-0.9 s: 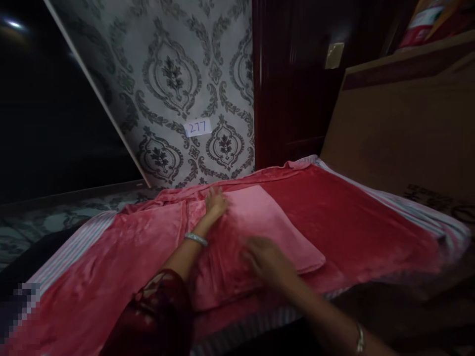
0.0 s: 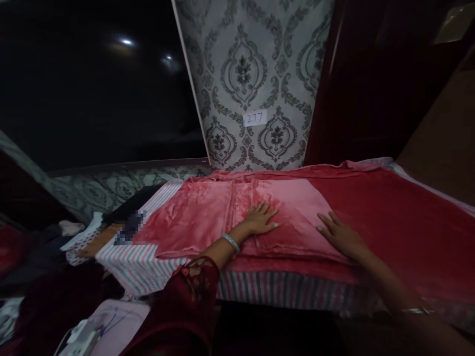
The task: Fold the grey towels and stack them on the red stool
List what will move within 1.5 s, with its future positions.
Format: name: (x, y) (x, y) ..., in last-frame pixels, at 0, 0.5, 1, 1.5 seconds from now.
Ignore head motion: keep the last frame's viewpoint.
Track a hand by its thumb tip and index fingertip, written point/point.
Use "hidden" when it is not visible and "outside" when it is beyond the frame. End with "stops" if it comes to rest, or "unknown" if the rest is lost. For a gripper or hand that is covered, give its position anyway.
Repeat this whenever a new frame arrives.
left hand: (279, 227)/(277, 211) (213, 230)/(212, 218) (209, 248)/(211, 235) (182, 247)/(179, 234)
right hand: (318, 225)/(318, 215) (297, 237)/(290, 221) (264, 261)/(255, 243) (256, 267)/(249, 248)

